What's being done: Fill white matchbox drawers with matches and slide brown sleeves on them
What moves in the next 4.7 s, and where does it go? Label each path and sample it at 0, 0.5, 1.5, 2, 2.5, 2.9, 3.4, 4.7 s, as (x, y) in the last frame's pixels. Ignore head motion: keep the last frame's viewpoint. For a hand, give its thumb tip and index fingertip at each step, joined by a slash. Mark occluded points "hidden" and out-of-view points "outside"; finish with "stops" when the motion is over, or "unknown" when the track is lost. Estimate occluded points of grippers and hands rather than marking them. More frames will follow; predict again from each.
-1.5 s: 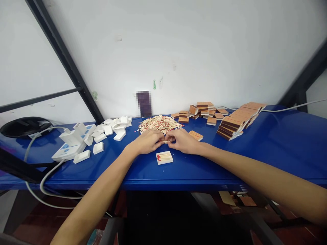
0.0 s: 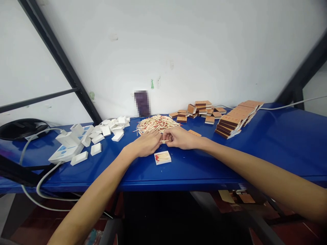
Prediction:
small bunch of red-tipped matches: (165, 141) (164, 154) (161, 156) (161, 157) (162, 157) hidden hidden hidden
left hand: (162, 142)/(160, 144) (161, 156)/(156, 159) (162, 162)/(159, 157) (162, 163)/(160, 158) (163, 164)/(161, 159) (163, 164)/(163, 157) (164, 164)/(163, 159) (164, 159)/(164, 156)
right hand: (169, 144)/(165, 143) (166, 158)/(165, 157) (163, 158)/(161, 158) (163, 157)/(162, 159) (169, 152)/(165, 155) (170, 152)/(165, 151) (167, 154)/(166, 154) (159, 137)/(157, 137)

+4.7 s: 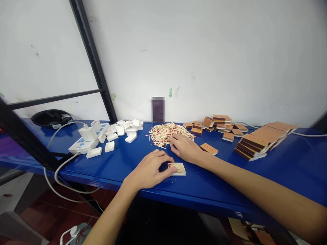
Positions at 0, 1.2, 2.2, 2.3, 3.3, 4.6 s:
left hand: (176, 169)/(176, 165) (175, 166)/(174, 157) (172, 164)/(171, 146) (172, 165)/(172, 147) (173, 163)/(173, 158) (163, 152)/(162, 158)
right hand: (172, 145)/(169, 144) (176, 155)/(170, 153) (177, 152)/(171, 153) (176, 152)/(172, 155) (172, 150)/(168, 149) (175, 152)/(167, 153)

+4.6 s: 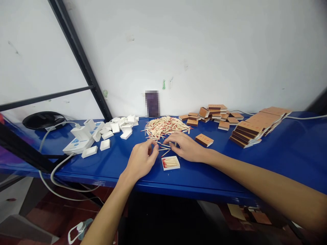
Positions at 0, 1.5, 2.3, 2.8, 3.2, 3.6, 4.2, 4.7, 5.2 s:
left hand: (158, 146)/(158, 152) (163, 151)/(162, 146) (162, 151)/(164, 146) (162, 151)/(161, 147) (163, 151)/(163, 148) (163, 152)/(166, 146) (163, 152)/(165, 151) stops
right hand: (170, 145)/(163, 147) (173, 146)/(165, 146) (178, 140)/(172, 141) (170, 147)/(166, 146) (177, 140)/(168, 141) (182, 138)/(176, 139) (182, 141)/(176, 142) (176, 143)/(171, 144) (171, 141)/(170, 143)

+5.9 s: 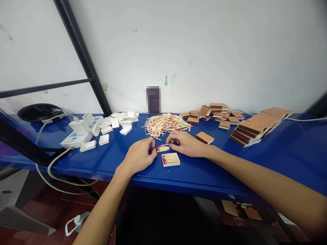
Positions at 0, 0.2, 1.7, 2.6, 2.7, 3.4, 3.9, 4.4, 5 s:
left hand: (153, 149)/(153, 150) (156, 149)/(155, 150) (161, 147)/(160, 150) (170, 157)/(169, 162) (170, 158)/(171, 162) (166, 152)/(170, 156) (173, 162)/(177, 165) (167, 149)/(172, 144) (163, 148)/(164, 149)

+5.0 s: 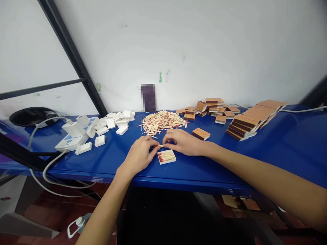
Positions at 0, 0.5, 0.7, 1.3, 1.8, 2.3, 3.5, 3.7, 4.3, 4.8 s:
small bunch of red-tipped matches: (161, 146) (160, 145) (160, 145) (159, 143) (165, 152) (167, 156) hidden hidden hidden hidden
single red-tipped match: hidden hidden hidden hidden hidden hidden (153, 151) (153, 150) (152, 149) (169, 157)
left hand: (160, 147)/(161, 148) (158, 145)/(159, 148) (158, 145)/(159, 149) (157, 143)/(157, 148) (162, 151)/(164, 151) (156, 151)/(159, 148) (148, 149)/(147, 155) (148, 149)/(147, 154) (147, 147)/(147, 153) (163, 152)/(164, 158)
right hand: (164, 145)/(164, 146) (164, 145)/(164, 146) (164, 145)/(164, 146) (162, 143)/(164, 146) (171, 154)/(174, 154) (173, 156)/(173, 158) (177, 159)/(178, 154) (176, 159)/(180, 158) (174, 158)/(179, 159) (174, 147)/(180, 150)

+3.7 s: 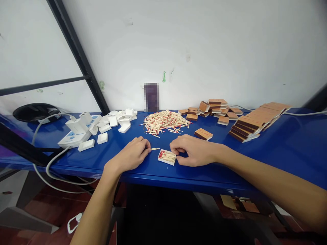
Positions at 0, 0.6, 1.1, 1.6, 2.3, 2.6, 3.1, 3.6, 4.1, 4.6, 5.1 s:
single red-tipped match: (155, 149) (154, 148) (172, 155) hidden hidden hidden hidden hidden hidden hidden hidden
left hand: (150, 148)/(149, 153) (149, 146)/(149, 152) (165, 151)/(166, 157) (163, 162)/(165, 152) (167, 163)/(174, 152) (170, 162)/(174, 155) (172, 161)/(177, 155) (171, 161)/(177, 153) (171, 154)/(169, 149) (167, 149)/(172, 144) (169, 151)/(172, 142)
right hand: (178, 158)/(182, 157) (176, 157)/(181, 158) (177, 146)/(182, 149) (180, 157)/(183, 158) (177, 138)/(179, 142) (180, 132)/(180, 133) (178, 134)/(170, 132) (174, 140)/(167, 140) (171, 142)/(166, 143) (174, 139)/(167, 142) (172, 141)/(170, 143)

